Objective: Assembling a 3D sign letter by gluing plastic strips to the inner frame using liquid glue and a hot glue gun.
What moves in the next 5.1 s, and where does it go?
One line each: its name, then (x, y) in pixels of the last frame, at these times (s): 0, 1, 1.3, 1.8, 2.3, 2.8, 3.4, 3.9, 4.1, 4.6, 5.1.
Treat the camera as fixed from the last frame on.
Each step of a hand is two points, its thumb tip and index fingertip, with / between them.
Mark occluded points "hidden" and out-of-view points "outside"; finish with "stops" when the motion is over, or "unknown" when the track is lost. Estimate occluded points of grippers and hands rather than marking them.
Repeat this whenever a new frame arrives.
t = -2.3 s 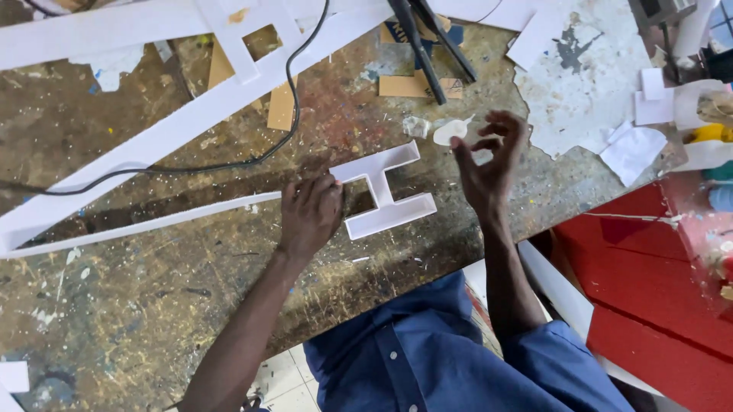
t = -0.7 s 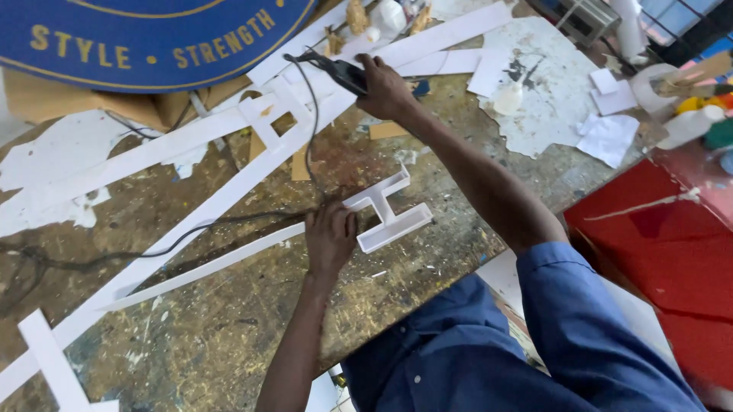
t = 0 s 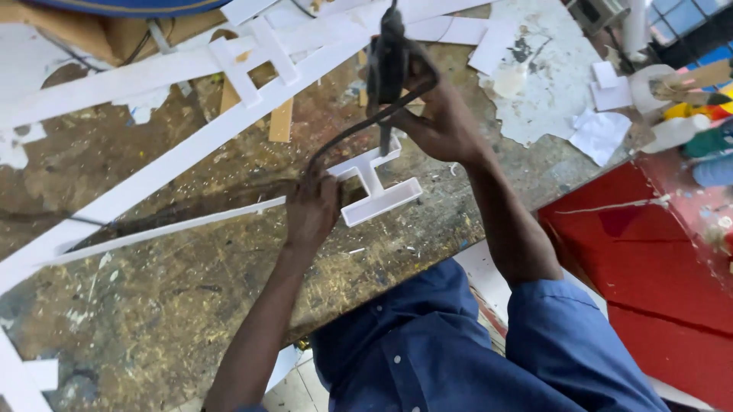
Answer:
black corded flat iron: (391, 69) (351, 126) (380, 154) (361, 166) (361, 165) (360, 168) (356, 166) (355, 171) (355, 171) (360, 171) (304, 158)
long flexible white plastic strip: (178, 229) (167, 240) (178, 238) (184, 236) (184, 234) (190, 235) (191, 232) (186, 231) (184, 231) (165, 235) (162, 241)
left hand: (331, 184)/(333, 184) (334, 197)/(335, 194) (332, 200)/(334, 191) (331, 193)/(330, 186) (334, 199)/(328, 164) (339, 205)/(328, 159) (343, 208)/(322, 152) (347, 203)/(325, 152) (348, 200)/(325, 151) (327, 181)/(327, 152) (330, 178)/(319, 146)
right hand: (374, 112)/(381, 45) (347, 173)/(348, 147) (366, 184)/(356, 132) (341, 178)/(332, 129) (334, 173)/(330, 130) (334, 175)/(327, 134) (327, 177)/(324, 130) (328, 184)/(324, 137) (330, 188)/(324, 138) (345, 198)/(342, 168) (315, 189)/(329, 171)

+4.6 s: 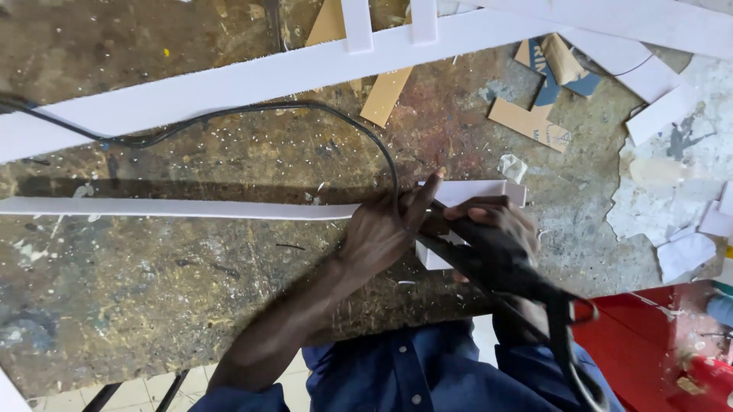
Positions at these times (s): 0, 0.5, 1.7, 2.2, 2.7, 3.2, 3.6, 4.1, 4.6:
black corded flat iron: (495, 259) (482, 270) (496, 298) (485, 295) (480, 293) (479, 279) (476, 295) (478, 290) (477, 298)
white 3D letter H with raised walls: (470, 212) (470, 212) (470, 212) (470, 212) (454, 231) (455, 226) (455, 226) (458, 227) (465, 218)
long flexible white plastic strip: (189, 208) (187, 228) (204, 200) (197, 190) (205, 155) (206, 150) (200, 145) (205, 150) (210, 144)
left hand: (414, 204)/(435, 177) (424, 211)/(443, 182) (422, 199)/(425, 174) (423, 206)/(433, 183) (390, 207)/(434, 184) (424, 211)/(438, 178) (427, 208)/(432, 178) (431, 221)/(441, 179) (426, 213)/(431, 187)
right hand: (449, 266)/(459, 223) (437, 266)/(455, 240) (455, 287)/(463, 232) (451, 287)/(452, 241) (448, 279)/(456, 244) (458, 267)/(456, 230) (440, 274)/(455, 245) (453, 281)/(458, 250) (445, 268)/(448, 252)

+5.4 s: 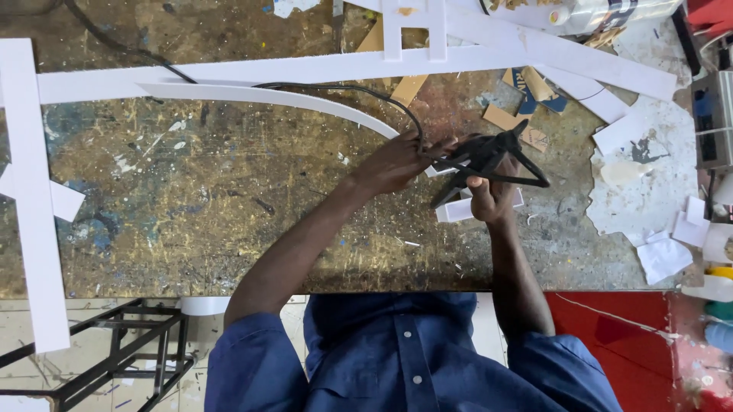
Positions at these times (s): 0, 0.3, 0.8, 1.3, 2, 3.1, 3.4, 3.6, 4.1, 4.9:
small translucent glue bottle: (621, 172) (621, 172) (621, 172) (621, 172) (621, 172) (621, 172) (630, 166) (619, 144) (492, 157) (455, 180)
black corded flat iron: (481, 156) (571, 118) (547, 95) (561, 121) stops
white 3D letter H with raised walls: (470, 189) (472, 182) (473, 175) (471, 170) (471, 172) (471, 174) stops
long flexible white plastic strip: (286, 98) (287, 104) (282, 134) (292, 145) (297, 126) (316, 129) (316, 132) (316, 126) (302, 122) (328, 131)
left hand: (412, 168)/(447, 144) (432, 188)/(449, 137) (411, 190)/(439, 188) (413, 210)/(429, 202) (418, 200)/(428, 205) (425, 206)/(426, 206) (421, 205)/(427, 204) (428, 202)/(430, 206) (430, 208)/(429, 208) (435, 207)/(436, 207)
right hand: (470, 175)/(464, 165) (562, 123)/(542, 99) (540, 114)/(555, 95) (451, 197)/(449, 192) (448, 199)/(449, 195) (522, 190)/(535, 167) (626, 161)/(667, 156) (619, 146)/(645, 119) (481, 155)/(481, 138) (447, 172)/(456, 161)

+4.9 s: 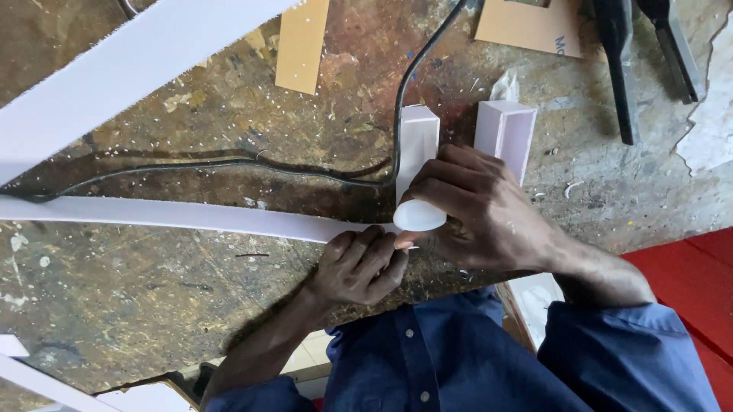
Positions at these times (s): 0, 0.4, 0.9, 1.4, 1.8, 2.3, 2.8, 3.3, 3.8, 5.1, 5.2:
small translucent glue bottle: (419, 215) (416, 217) (416, 221) (602, 168) outside outside stops
black corded flat iron: (639, 29) (639, 29) (639, 29) (639, 29) (639, 29) (639, 29) (639, 29) (639, 29) (639, 29) (571, 237) (611, 276)
white 3D letter H with raised walls: (458, 166) (458, 166) (458, 166) (458, 166) (458, 166) (458, 166) (452, 164) (456, 175) (457, 186) (490, 181) (490, 177)
long flexible white plastic strip: (189, 215) (189, 215) (191, 213) (161, 230) (162, 221) (163, 225) (158, 212) (161, 224) (157, 242) (178, 264) (181, 259)
left hand: (399, 252)/(401, 253) (402, 256)/(404, 254) (400, 252)/(402, 248) (392, 234)/(389, 254) (389, 218)/(392, 229) (383, 221)/(389, 229) (382, 223)/(388, 227) (385, 231)/(390, 239) (392, 243)/(391, 246) (416, 231)/(421, 245) (417, 230)/(424, 241)
right hand: (398, 234)/(411, 202) (399, 228)/(409, 206) (393, 238)/(415, 208) (554, 194)/(614, 144) outside (504, 210)/(540, 176) (421, 220)/(425, 168) (405, 250)/(391, 212) (409, 240)/(395, 226) (605, 346)/(553, 246) (637, 407)/(587, 312)

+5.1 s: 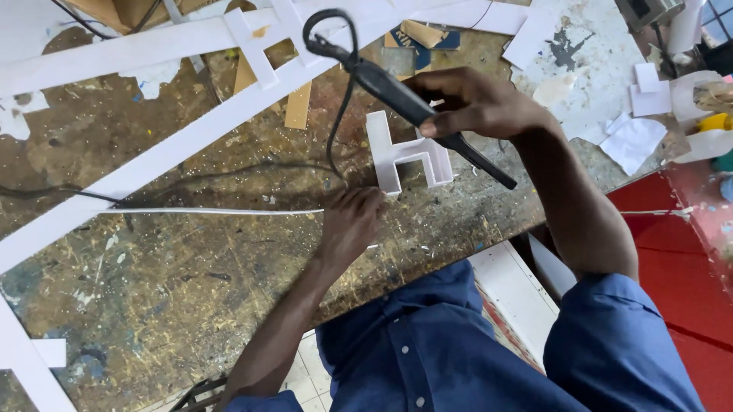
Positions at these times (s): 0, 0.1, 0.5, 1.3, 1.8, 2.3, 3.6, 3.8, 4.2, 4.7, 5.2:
black corded flat iron: (407, 105) (415, 102) (459, 135) (427, 151) (417, 153) (405, 145) (401, 143) (405, 146) (406, 156) (437, 172) (410, 156)
white 3D letter H with raised walls: (408, 150) (408, 149) (403, 138) (408, 134) (412, 131) (412, 131) (412, 131) (412, 131) (412, 131) (412, 131) (405, 130)
long flexible white plastic strip: (223, 211) (225, 210) (225, 212) (217, 209) (230, 217) (230, 210) (234, 204) (232, 201) (221, 215) (218, 226) (223, 208)
left hand: (377, 201)/(380, 205) (378, 201)/(382, 203) (386, 192)/(392, 188) (375, 192)/(377, 193) (374, 189)/(373, 196) (384, 184)/(385, 168) (385, 174)/(384, 156) (381, 169)/(382, 152) (382, 178)/(389, 157) (388, 195)/(388, 165) (380, 180)/(393, 159)
right hand: (427, 133)/(404, 115) (440, 144)/(417, 126) (437, 173)/(421, 126) (422, 179)/(421, 121) (422, 184)/(419, 127) (411, 177)/(405, 119) (406, 171)/(399, 123) (410, 177)/(403, 121) (403, 174)/(396, 131) (416, 191)/(416, 190) (399, 188)/(396, 149)

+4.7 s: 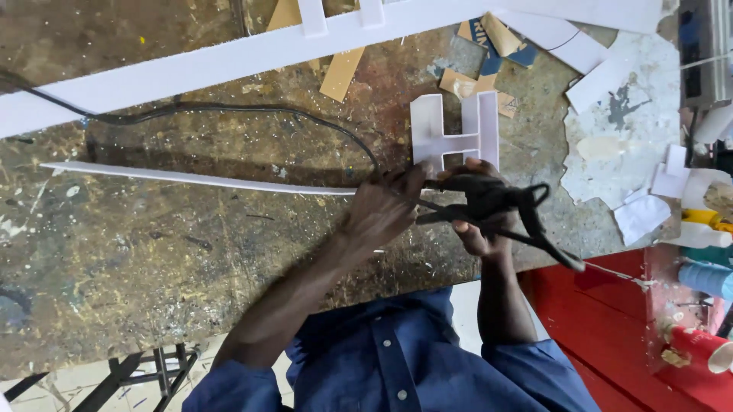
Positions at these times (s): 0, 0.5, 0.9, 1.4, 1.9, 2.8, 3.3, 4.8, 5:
black corded flat iron: (481, 199) (476, 187) (469, 185) (466, 188) (472, 191) (476, 191) (470, 185) (653, 73) (581, 12)
white 3D letter H with raised walls: (456, 142) (454, 138) (453, 140) (459, 142) (456, 141) (455, 142) (455, 140) (427, 126) (404, 140)
long flexible white plastic strip: (212, 181) (231, 169) (229, 172) (238, 162) (243, 137) (238, 131) (227, 129) (235, 118) (222, 155)
left hand: (409, 198)/(423, 169) (413, 185)/(438, 170) (429, 189)/(447, 161) (430, 192)/(442, 163) (427, 191)/(446, 162) (426, 193)/(447, 153) (403, 177)/(423, 165) (390, 178)/(429, 161) (388, 194)/(417, 172)
right hand: (460, 216)/(450, 209) (459, 219)/(464, 172) (452, 212)/(462, 167) (450, 219)/(455, 171) (453, 219)/(454, 179) (458, 214)/(455, 183) (454, 211)/(452, 184) (628, 89)/(642, 49) outside/(594, 8)

